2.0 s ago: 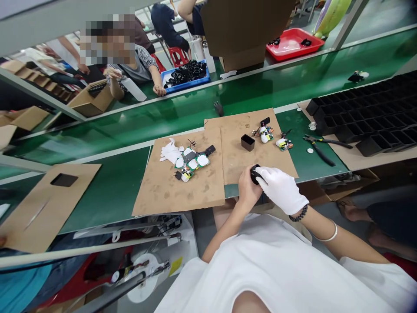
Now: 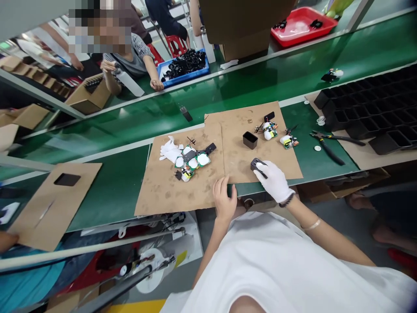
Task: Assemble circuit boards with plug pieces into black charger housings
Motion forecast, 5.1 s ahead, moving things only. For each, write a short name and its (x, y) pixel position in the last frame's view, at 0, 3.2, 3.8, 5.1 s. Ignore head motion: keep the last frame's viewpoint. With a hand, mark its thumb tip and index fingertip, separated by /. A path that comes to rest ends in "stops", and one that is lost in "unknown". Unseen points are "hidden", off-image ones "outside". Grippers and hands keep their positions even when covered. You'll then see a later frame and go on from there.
black charger with plug cover: (257, 166) (180, 137) stops
black charger housing: (250, 140) (250, 140) (259, 152) (265, 212)
circuit board with black plug piece: (333, 76) hidden (304, 160) (288, 181)
left hand: (231, 187)/(230, 177) (242, 181)/(243, 178) (270, 157)/(259, 143) (292, 217)/(289, 177)

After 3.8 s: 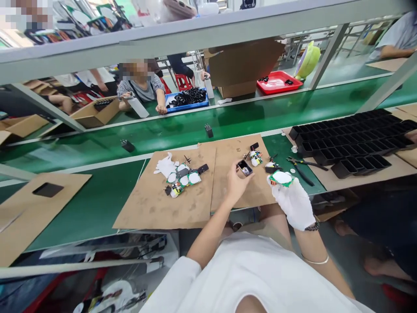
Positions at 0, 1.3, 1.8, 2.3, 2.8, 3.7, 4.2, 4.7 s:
black charger housing: (244, 169) (228, 210) (235, 206) (244, 203) (242, 200) (237, 199) (238, 205) (236, 206)
circuit board with black plug piece: (281, 178) (264, 192) (259, 195) (253, 201) (250, 201) (245, 197) hidden hidden
left hand: (253, 174)/(244, 161) (255, 211)/(252, 180) (256, 212)/(253, 181) (257, 215)/(252, 182) (254, 211)/(249, 181) (249, 210)/(243, 188) (247, 216)/(247, 192) (247, 216)/(247, 193)
right hand: (294, 176)/(287, 174) (256, 227)/(260, 218) (257, 222)/(259, 216) (256, 221)/(255, 220) (254, 215)/(251, 216) (246, 206)/(247, 203) unknown

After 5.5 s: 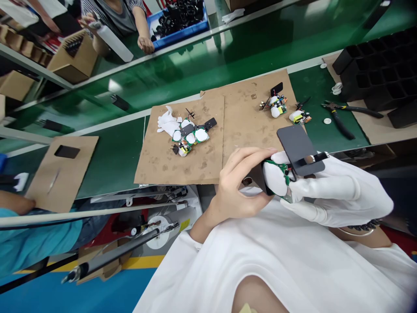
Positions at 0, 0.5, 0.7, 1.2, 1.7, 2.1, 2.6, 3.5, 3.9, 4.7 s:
black charger housing: hidden (249, 147) (245, 146) (245, 155) (249, 148) (252, 148) (259, 135) (258, 137) (273, 121) (266, 133)
circuit board with black plug piece: (277, 177) (252, 143) (249, 142) (253, 154) (257, 147) hidden hidden hidden hidden hidden
left hand: (278, 188)/(277, 153) (261, 151)/(251, 138) (256, 149)/(250, 139) (256, 169)/(255, 145) (266, 155)/(253, 139) (260, 156)/(252, 144) (244, 158)/(232, 144) (259, 153)/(258, 142) (241, 155)/(233, 137) (266, 139)/(265, 129)
right hand: (285, 195)/(291, 205) (255, 156)/(253, 141) (251, 153)/(247, 143) (257, 146)/(248, 140) (260, 147)/(260, 145) (253, 149)/(253, 149) (263, 149)/(262, 144) (256, 153)/(251, 147) (267, 147)/(264, 138) (266, 145)/(265, 135)

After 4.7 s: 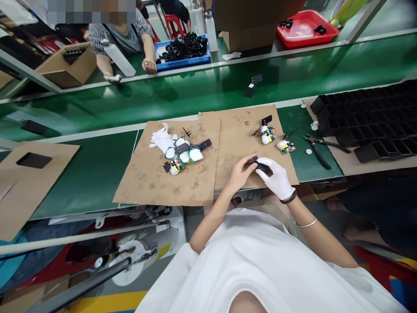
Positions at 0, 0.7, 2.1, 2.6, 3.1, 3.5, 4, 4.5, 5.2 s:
black charger housing: (259, 165) (270, 160) (267, 177) (257, 170) (263, 116) (266, 85) stops
row of black charger housings: hidden hidden hidden hidden hidden hidden (378, 155) (381, 143) (237, 141)
left hand: (257, 164)/(256, 154) (259, 164)/(257, 158) (264, 181)/(251, 163) (255, 178)/(244, 163) (237, 172)/(239, 168) stops
right hand: (257, 169)/(256, 160) (259, 168)/(261, 158) (264, 172)/(253, 174) (263, 164)/(257, 159) (246, 81)/(251, 77) (279, 82)/(288, 67) (368, 150)/(398, 134) (370, 143)/(398, 125) (239, 144)/(235, 128)

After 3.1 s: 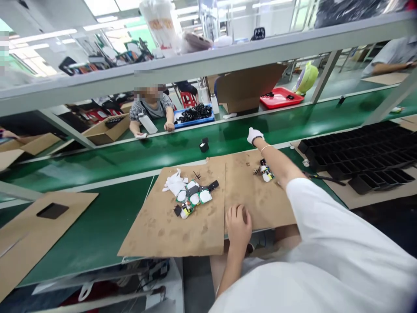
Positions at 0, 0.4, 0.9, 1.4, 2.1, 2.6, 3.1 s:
black charger housing: (260, 164) (258, 143) stops
row of black charger housings: hidden hidden (370, 186) (362, 176) (241, 181) (242, 176) (242, 176)
black charger housing: hidden hidden hidden hidden (240, 191) (241, 194) (246, 212)
circuit board with black plug piece: (267, 176) (267, 176) (267, 176) (267, 176) (265, 173) (265, 171) (272, 195)
left hand: (245, 212)/(246, 207) (244, 212)/(245, 209) (246, 212)/(245, 209) (245, 213)/(246, 209) (245, 214)/(245, 208) (248, 196)/(236, 186) (255, 219)/(241, 203)
right hand: (243, 134)/(246, 131) (268, 135)/(271, 125) (359, 182)/(378, 166) (354, 177)/(368, 161) (243, 183)/(238, 169) (269, 178)/(267, 179) (271, 199)/(268, 192)

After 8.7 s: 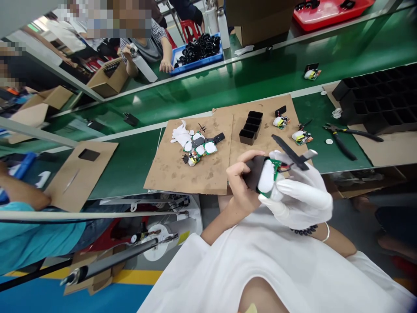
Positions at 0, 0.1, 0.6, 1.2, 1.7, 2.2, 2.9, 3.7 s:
black charger housing: (255, 172) (254, 164) (260, 160) (261, 165) (269, 163) (265, 163) (268, 161) (267, 160)
circuit board with black plug piece: (268, 177) (264, 167) (262, 159) (263, 165) (271, 158) hidden hidden hidden
left hand: (270, 178)/(250, 172) (274, 173)/(254, 154) (269, 168)/(262, 152) (271, 177)/(264, 156) (270, 169)/(265, 157) (265, 167)/(263, 154) (255, 172)/(247, 155) (268, 166)/(268, 154)
right hand: (259, 190)/(271, 183) (260, 180)/(267, 169) (268, 156)/(266, 148) (264, 158)/(267, 157) (267, 157)/(271, 155) (262, 161)/(265, 149) (268, 167)/(265, 163) (267, 165)/(268, 155)

